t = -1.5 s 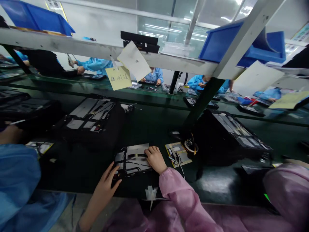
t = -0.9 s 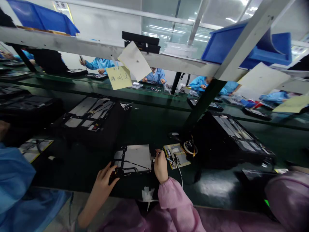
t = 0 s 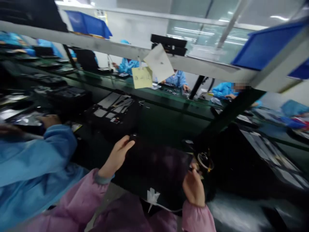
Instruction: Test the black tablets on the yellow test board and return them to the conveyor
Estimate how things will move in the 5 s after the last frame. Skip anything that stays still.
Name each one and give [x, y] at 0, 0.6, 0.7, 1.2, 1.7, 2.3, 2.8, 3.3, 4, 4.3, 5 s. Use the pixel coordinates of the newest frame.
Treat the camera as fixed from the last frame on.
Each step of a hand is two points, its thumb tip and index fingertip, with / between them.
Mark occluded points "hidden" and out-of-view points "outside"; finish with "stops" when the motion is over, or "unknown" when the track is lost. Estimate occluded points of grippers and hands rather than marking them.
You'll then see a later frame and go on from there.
black tablet: [155, 169] [151, 171] [148, 171] [146, 175] [153, 174] [154, 176] [155, 180] stops
white charging cable: [171, 210] [171, 210] [171, 210] [171, 210] [171, 210] [171, 210] [187, 206] [192, 199] [191, 202] [192, 199] [191, 197]
left hand: [134, 143]/[134, 144] [128, 176]/[131, 159] [124, 176]/[129, 163] [121, 179]/[126, 168] [164, 168]/[169, 164] [177, 168]/[181, 167] [180, 165]/[185, 162] [178, 168]/[183, 166] [178, 160]/[182, 160] [181, 160]/[182, 161] [176, 165]/[179, 167]
right hand: [191, 169]/[185, 164] [174, 172]/[171, 167] [174, 172]/[170, 167] [173, 171]/[170, 169] [179, 168]/[177, 165] [185, 166]/[181, 167] [189, 197]/[186, 196] [193, 187]/[188, 185] [179, 171]/[179, 165] [179, 170]/[179, 168] [187, 168]/[185, 166]

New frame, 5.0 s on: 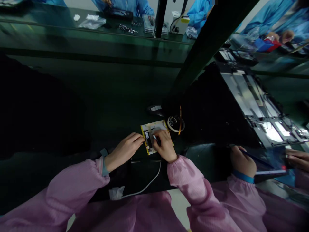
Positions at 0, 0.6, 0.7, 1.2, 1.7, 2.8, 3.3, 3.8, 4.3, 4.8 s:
white charging cable: [159, 173] [159, 174] [160, 174] [160, 173] [161, 176] [160, 185] [176, 159] stops
orange flex ribbon cable: [181, 120] [181, 120] [181, 120] [181, 120] [181, 120] [181, 120] [181, 120] [177, 130] [183, 144] [143, 156]
left hand: [141, 143]/[146, 143] [142, 143]/[147, 143] [142, 142]/[146, 142] [142, 141]/[146, 141] [146, 153]/[150, 147] [142, 154]/[148, 153] [138, 151]/[143, 145] [130, 148]/[134, 137] [129, 151]/[140, 148] [136, 155]/[141, 151]
right hand: [155, 140]/[153, 138] [150, 142]/[152, 144] [150, 142]/[149, 142] [152, 145]/[145, 140] [159, 145]/[155, 145] [163, 150]/[158, 145] [187, 145]/[183, 136] [178, 139]/[179, 134] [186, 145]/[182, 148] [153, 173]/[147, 165]

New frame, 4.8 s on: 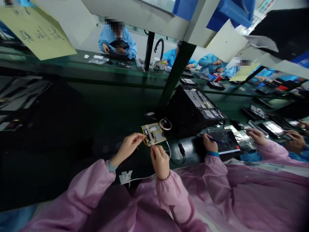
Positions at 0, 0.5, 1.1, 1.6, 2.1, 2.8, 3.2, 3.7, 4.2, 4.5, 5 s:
left hand: [142, 137]/[145, 138] [140, 138]/[140, 145] [141, 142]/[143, 139] [142, 139]/[145, 137] [143, 138]/[147, 138] [142, 138]/[145, 138] [142, 137]/[145, 137] [142, 137]/[145, 137] [142, 137]/[145, 137] [141, 139]/[144, 138] [144, 135]/[146, 136]
right hand: [154, 149]/[150, 146] [150, 148]/[146, 147] [151, 141]/[149, 143] [149, 136]/[148, 138] [150, 137]/[148, 139] [150, 139]/[147, 138] [150, 140]/[146, 138] stops

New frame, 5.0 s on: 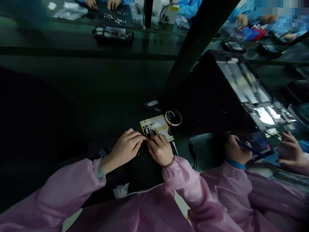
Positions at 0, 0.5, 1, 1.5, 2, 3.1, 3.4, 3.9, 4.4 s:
orange flex ribbon cable: [146, 139] [135, 145] [142, 146] [146, 141] [147, 143] [147, 143] [146, 142] stops
left hand: [142, 140]/[146, 140] [132, 140]/[135, 122] [136, 145]/[140, 140] [141, 144]/[143, 137] [143, 147]/[146, 145] [143, 147]/[146, 145] [143, 146]/[145, 141] [143, 148]/[146, 149] [142, 147]/[145, 149]
right hand: [149, 144]/[146, 139] [120, 165]/[119, 157] [150, 149]/[143, 149] [150, 138]/[149, 143] [150, 142]/[148, 147] [148, 144]/[146, 146] stops

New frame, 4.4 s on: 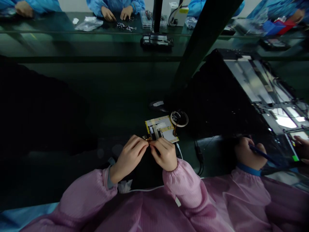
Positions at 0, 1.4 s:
orange flex ribbon cable: [149, 140] [150, 147]
right hand: [152, 146]/[148, 146] [162, 126]/[158, 123]

